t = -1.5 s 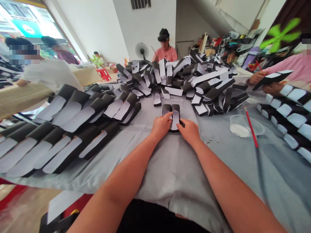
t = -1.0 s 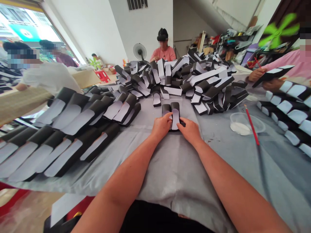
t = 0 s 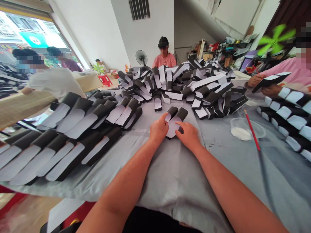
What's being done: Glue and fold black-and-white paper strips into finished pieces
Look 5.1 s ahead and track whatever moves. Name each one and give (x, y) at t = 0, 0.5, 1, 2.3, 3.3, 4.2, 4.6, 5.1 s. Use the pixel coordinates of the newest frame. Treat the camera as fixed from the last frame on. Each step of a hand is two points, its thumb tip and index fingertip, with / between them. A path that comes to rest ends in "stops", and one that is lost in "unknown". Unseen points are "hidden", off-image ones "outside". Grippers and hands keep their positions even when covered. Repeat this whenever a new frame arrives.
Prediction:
black-and-white paper slipper pair: (174, 122) (176, 122) (183, 130) (181, 131) (182, 133) (176, 134) (174, 128) (174, 126)
left hand: (164, 124)/(167, 114) (166, 124)/(170, 114) (174, 128)/(180, 120) (165, 134)/(167, 134) (159, 132)/(166, 134) (174, 134)/(173, 134) (169, 130)/(169, 131) (170, 127)/(169, 130)
right hand: (177, 130)/(175, 124) (180, 124)/(178, 121) (181, 127)/(178, 129) (181, 129)/(178, 133) (181, 130)/(178, 134) (176, 129)/(174, 130) (187, 117)/(189, 114) (186, 116)/(186, 121)

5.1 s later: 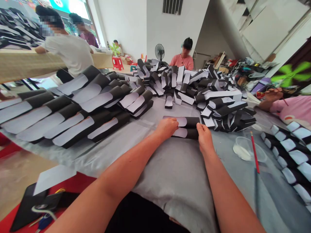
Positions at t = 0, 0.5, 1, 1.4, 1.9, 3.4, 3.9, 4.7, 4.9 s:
black-and-white paper slipper pair: (182, 127) (181, 126) (180, 126) (180, 125) (180, 126) (178, 125) (186, 130) stops
left hand: (177, 127)/(175, 129) (176, 126)/(174, 128) (175, 125)/(173, 127) (175, 125)/(173, 127) (175, 126)/(173, 127) (173, 126)/(172, 128) (181, 130)/(179, 131) (179, 123)/(179, 124) (177, 121)/(178, 122)
right hand: (198, 121)/(195, 126) (195, 123)/(192, 125) (188, 128)/(190, 125) (187, 130)/(189, 125) (187, 130)/(189, 126) (194, 125)/(193, 122) (187, 130)/(183, 132) (190, 129)/(187, 132) (190, 129)/(186, 132)

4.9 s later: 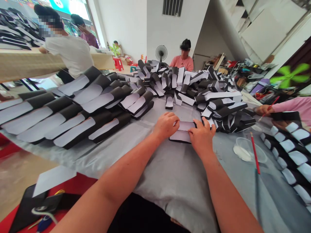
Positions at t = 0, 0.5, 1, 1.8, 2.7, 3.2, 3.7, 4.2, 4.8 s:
black-and-white paper slipper pair: (189, 131) (187, 133) (186, 133) (182, 125) (186, 124) (192, 123) (191, 131) (187, 127) (187, 124)
left hand: (178, 122)/(179, 123) (182, 133)/(181, 134) (184, 132)/(182, 134) (176, 125)/(177, 128) (181, 129)/(182, 130) (175, 115)/(177, 117) (191, 127)/(192, 129) (186, 126)/(188, 125) (187, 123)/(187, 124)
right hand: (191, 130)/(187, 133) (188, 130)/(186, 134) (189, 130)/(185, 133) (182, 133)/(177, 124) unknown

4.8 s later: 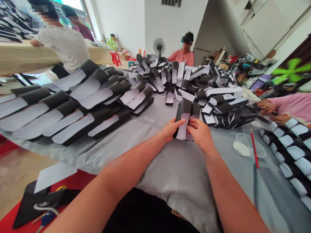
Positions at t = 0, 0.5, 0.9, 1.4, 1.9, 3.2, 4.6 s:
black-and-white paper slipper pair: (188, 120) (188, 120) (188, 120) (187, 120) (188, 120) (189, 121) (180, 131)
left hand: (188, 119)/(188, 120) (188, 120)/(187, 121) (189, 120)/(188, 121) (188, 119)/(188, 121) (189, 120)/(187, 121) (186, 123)/(184, 119) (177, 127)/(181, 134)
right hand: (187, 128)/(186, 120) (187, 128)/(183, 122) (186, 128)/(182, 124) (186, 128)/(181, 126) (187, 128)/(182, 128) (191, 130)/(187, 129) (189, 133)/(183, 132)

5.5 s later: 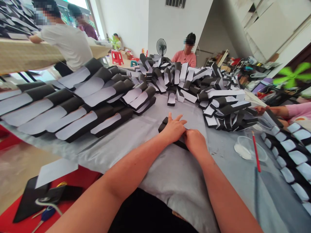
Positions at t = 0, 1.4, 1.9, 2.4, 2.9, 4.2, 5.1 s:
black-and-white paper slipper pair: (179, 133) (186, 124) (186, 125) (183, 126) (182, 128) (190, 125) (186, 125)
left hand: (179, 131)/(183, 138) (175, 113)/(186, 119) (178, 109)/(180, 111) (177, 109)/(176, 113) (178, 110)/(176, 114) unknown
right hand: (186, 134)/(184, 137) (187, 131)/(184, 134) (189, 132)/(187, 135) (188, 134)/(186, 136) (187, 135)/(184, 136) (192, 130)/(191, 134) (188, 133)/(186, 134)

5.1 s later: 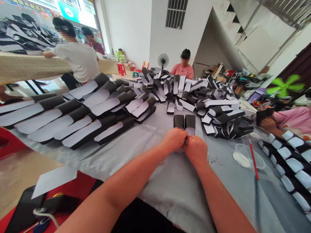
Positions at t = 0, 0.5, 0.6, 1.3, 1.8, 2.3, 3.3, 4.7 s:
black-and-white paper slipper pair: (185, 133) (180, 130) (181, 130) (184, 129) (185, 129) (181, 129) (173, 127) (178, 136)
left hand: (182, 138)/(183, 142) (183, 133)/(182, 136) (181, 132)/(181, 136) (178, 130)/(180, 127) (177, 132)/(183, 129) (175, 131)/(180, 127) (168, 128)/(173, 124) (173, 137)/(177, 134)
right hand: (187, 140)/(185, 142) (196, 132)/(193, 132) (193, 131)/(189, 133) (189, 130)/(182, 134) (190, 129)/(184, 133) (187, 130)/(182, 135) (185, 135)/(184, 134) (183, 142)/(184, 147)

